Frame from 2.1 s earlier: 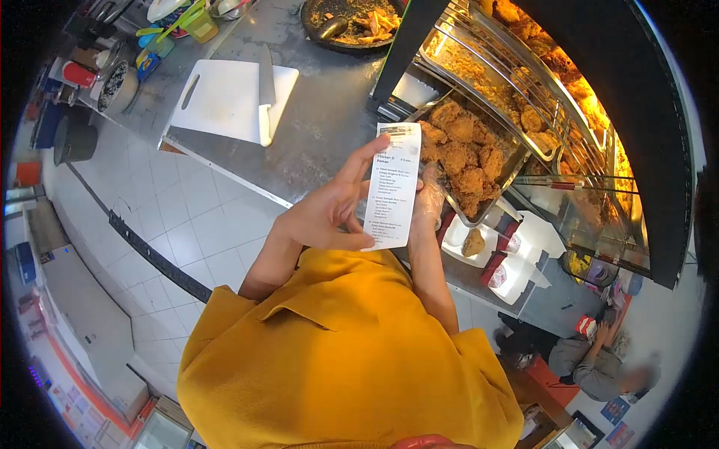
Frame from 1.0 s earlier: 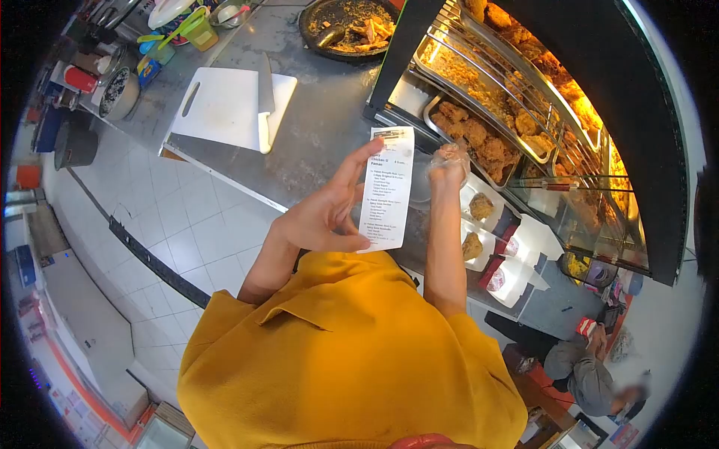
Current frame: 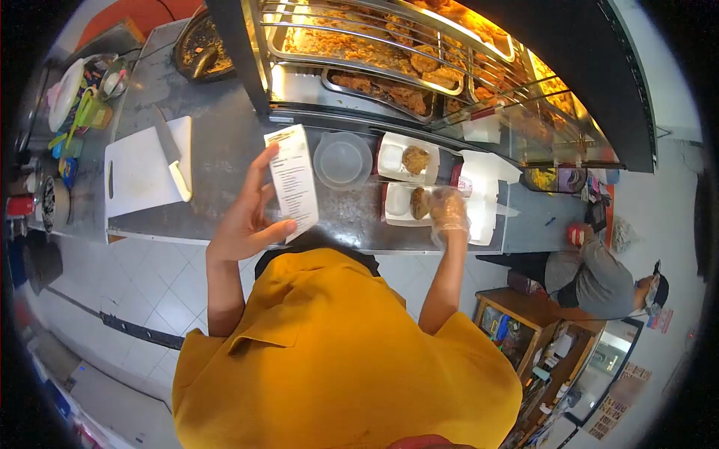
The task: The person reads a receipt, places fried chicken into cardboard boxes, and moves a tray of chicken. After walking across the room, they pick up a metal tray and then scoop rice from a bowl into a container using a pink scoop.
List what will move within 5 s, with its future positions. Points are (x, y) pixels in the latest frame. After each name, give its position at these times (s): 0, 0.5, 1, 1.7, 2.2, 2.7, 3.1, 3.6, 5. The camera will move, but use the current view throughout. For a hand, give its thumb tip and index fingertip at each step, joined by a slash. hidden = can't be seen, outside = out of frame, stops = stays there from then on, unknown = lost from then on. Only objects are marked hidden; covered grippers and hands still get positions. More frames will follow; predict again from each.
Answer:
white paper receipt: (294, 182) (299, 185) (321, 171) (328, 181) (341, 173) (373, 111) (353, 139) (328, 197) (311, 201)
metal tray of fried chicken: (379, 94) (379, 94) (379, 94) (379, 94) (379, 94) (376, 87) (355, 101) (342, 132) (342, 116)
brown fried chicken piece: (415, 159) (415, 159) (411, 161) (443, 155) (440, 131) (406, 107) (373, 97) (406, 109) (383, 96)
left hand: (293, 223)/(274, 144) (296, 232)/(288, 148) (319, 209)/(312, 134) (319, 228)/(317, 140) (342, 138)/(350, 153) (363, 94)/(363, 101) (339, 120)/(344, 126) (314, 167)/(320, 176) (310, 239)/(296, 163)
right hand: (427, 194)/(434, 199) (420, 171)/(426, 166) (407, 169)/(408, 150) (441, 151)/(431, 136) (443, 131)/(435, 113) (396, 118)/(402, 103) (363, 116)/(388, 101) (393, 113)/(421, 108) (397, 159)/(387, 158)

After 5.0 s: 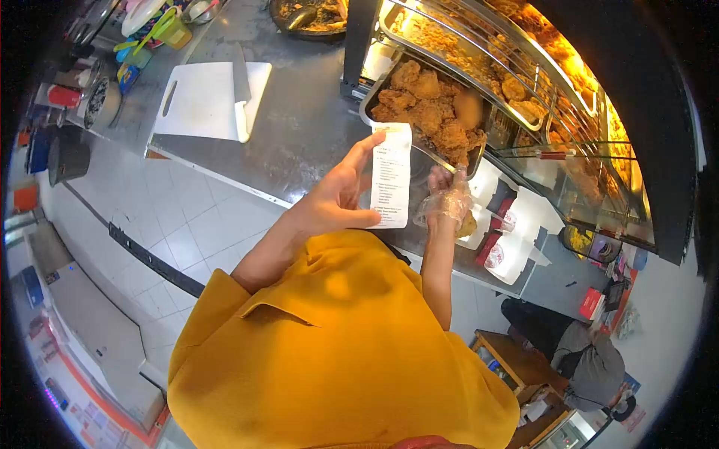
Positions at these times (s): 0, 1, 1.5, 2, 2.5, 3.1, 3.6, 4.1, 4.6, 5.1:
white paper receipt: (391, 175) (374, 173) (376, 173) (381, 173) (415, 189) (500, 251) (525, 271) (501, 276) (516, 258) (509, 268)
metal tray of fried chicken: (427, 112) (427, 115) (435, 110) (462, 106) (470, 105) stops
sliding glass door with handle: hidden hidden hidden hidden (600, 187) (582, 179) (555, 138) (517, 116) stops
left hand: (378, 211)/(385, 135) (366, 221)/(370, 131) (366, 222)/(369, 130) (372, 226)/(375, 130) (398, 239)/(409, 141) (492, 291)/(496, 211) (519, 301)/(526, 241) (495, 300)/(502, 244) (502, 270)/(529, 223) (500, 282)/(520, 241)
right hand: (465, 170)/(455, 167) (440, 164)/(424, 166) (431, 127)/(418, 122) (463, 110)/(457, 107) (571, 200)/(564, 195) (604, 227)/(603, 230) (579, 202)/(580, 200) (597, 189)/(601, 196) (585, 182)/(595, 185) (578, 176)/(583, 174)

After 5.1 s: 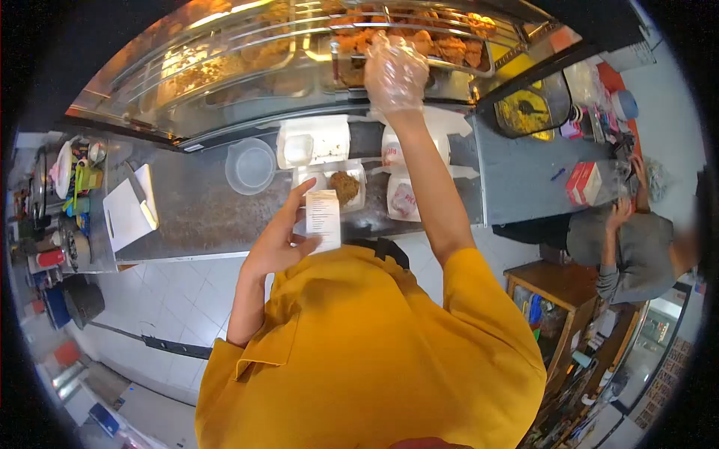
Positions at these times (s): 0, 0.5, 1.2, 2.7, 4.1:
white paper receipt: (322, 220) (325, 257) (309, 250) (256, 239) (109, 209)
sliding glass door with handle: (247, 67) (247, 67) (247, 67) (247, 67) (343, 50)
left hand: (319, 242)/(316, 182) (323, 273)/(316, 230) (310, 268)/(298, 225) (260, 264)/(245, 240) (118, 236)/(103, 198)
right hand: (372, 51)/(380, 43) (359, 33)/(362, 25) (339, 32)/(348, 20) (332, 147)/(334, 132) (192, 102)/(216, 105)

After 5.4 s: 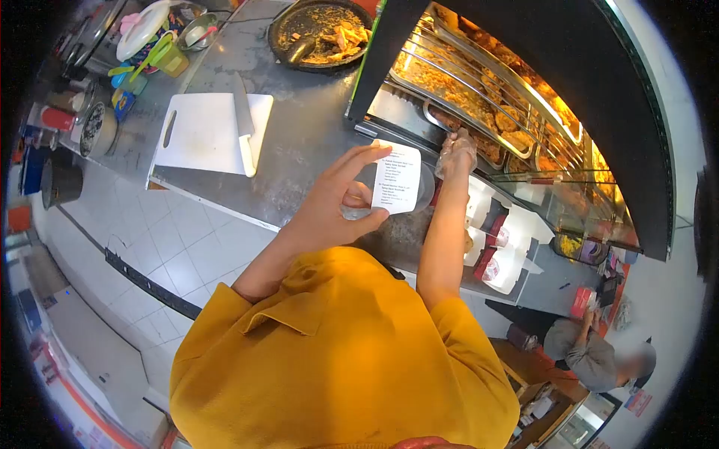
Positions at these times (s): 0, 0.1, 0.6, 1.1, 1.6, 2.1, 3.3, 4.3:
white paper receipt: (397, 177) (392, 177) (382, 185) (407, 191) (401, 204) (407, 206) stops
metal tray of fried chicken: (466, 135) (467, 134) (450, 143) (449, 157) (446, 161) (457, 164) stops
small golden fried chicken piece: hidden hidden hidden hidden (470, 157) (534, 216) (508, 270) (508, 270)
left hand: (381, 216)/(389, 152) (378, 214)/(384, 151) (376, 196)/(378, 164) (405, 168)/(403, 181) (400, 178)/(396, 191) (402, 181)/(400, 193) stops
right hand: (461, 133)/(459, 139) (461, 130)/(459, 130) (439, 146)/(433, 158) (425, 185)/(418, 195) (467, 166)/(479, 147) (520, 218)/(538, 206) (436, 160)/(438, 143) (509, 193)/(511, 183)

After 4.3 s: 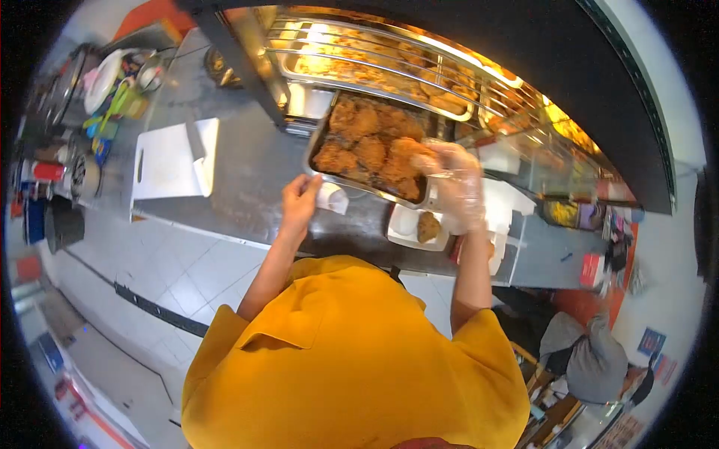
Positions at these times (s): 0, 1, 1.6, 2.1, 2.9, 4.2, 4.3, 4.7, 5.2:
white paper receipt: (331, 198) (329, 204) (336, 204) (340, 204) (336, 178) (308, 198) (308, 200) (292, 224) (293, 239)
metal tray of fried chicken: (373, 148) (367, 147) (382, 146) (388, 147) (378, 132) (399, 113) stops
golden fried chicken piece: hidden (367, 122) (523, 211) (493, 215) stops
sliding glass door with handle: (534, 163) (534, 163) (534, 163) (534, 163) (534, 163) (542, 154) (533, 145) (412, 107) (397, 102)
left hand: (320, 175)/(323, 186) (319, 182)/(324, 188) (324, 178)/(326, 191) (324, 180)/(326, 192) (319, 160)/(325, 165) (305, 217)/(300, 182) (303, 222)/(298, 184) (285, 233)/(286, 220) (291, 241)/(293, 228)
right hand: (427, 163)/(432, 151) (363, 144)/(375, 115) (531, 203)/(516, 198) (503, 219)/(501, 216) (385, 166)/(376, 169) (476, 140)/(479, 149) (461, 135)/(463, 145) (324, 116)/(328, 116) (272, 125)/(278, 116)

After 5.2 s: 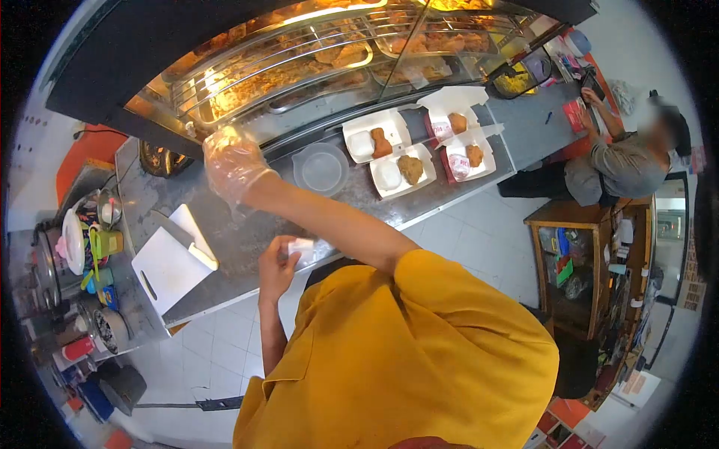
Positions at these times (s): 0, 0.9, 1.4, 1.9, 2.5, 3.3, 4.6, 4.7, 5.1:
white paper receipt: (300, 249) hidden hidden hidden hidden hidden hidden hidden (544, 121)
small golden fried chicken piece: (474, 155) (474, 155) (474, 155) (497, 149) (537, 125) (537, 125) (537, 125) (537, 125) hidden
golden fried chicken piece: (457, 122) (457, 122) (457, 122) (457, 122) (457, 122) (524, 142) (574, 125) stops
cardboard box with printed rice packet: (467, 159) (467, 159) (474, 156) (506, 146) (565, 115) (604, 110) stops
cardboard box with printed rice packet: (452, 123) (452, 123) (452, 123) (452, 123) (452, 123) (519, 141) (570, 125) stops
cardboard box with white rice packet and chicken: (403, 172) (411, 165) (413, 165) (400, 172) (429, 160) (445, 158) (500, 121) (508, 120) (509, 122)
sliding glass door with handle: (303, 84) (369, 46) stops
left hand: (299, 251)/(294, 240) (402, 165)/(401, 159) (414, 163)/(406, 157) (429, 163)/(422, 168) (453, 149)/(446, 155) (472, 149)/(463, 154) (504, 115)/(499, 116) (523, 114)/(517, 116) (543, 119)/(538, 112)
right hand: (218, 167)/(219, 157) (498, 175)/(494, 174) (491, 151)/(494, 153) (514, 142)/(512, 146) (527, 124)/(526, 127) (521, 165)/(520, 167) (530, 185)/(524, 188) stops

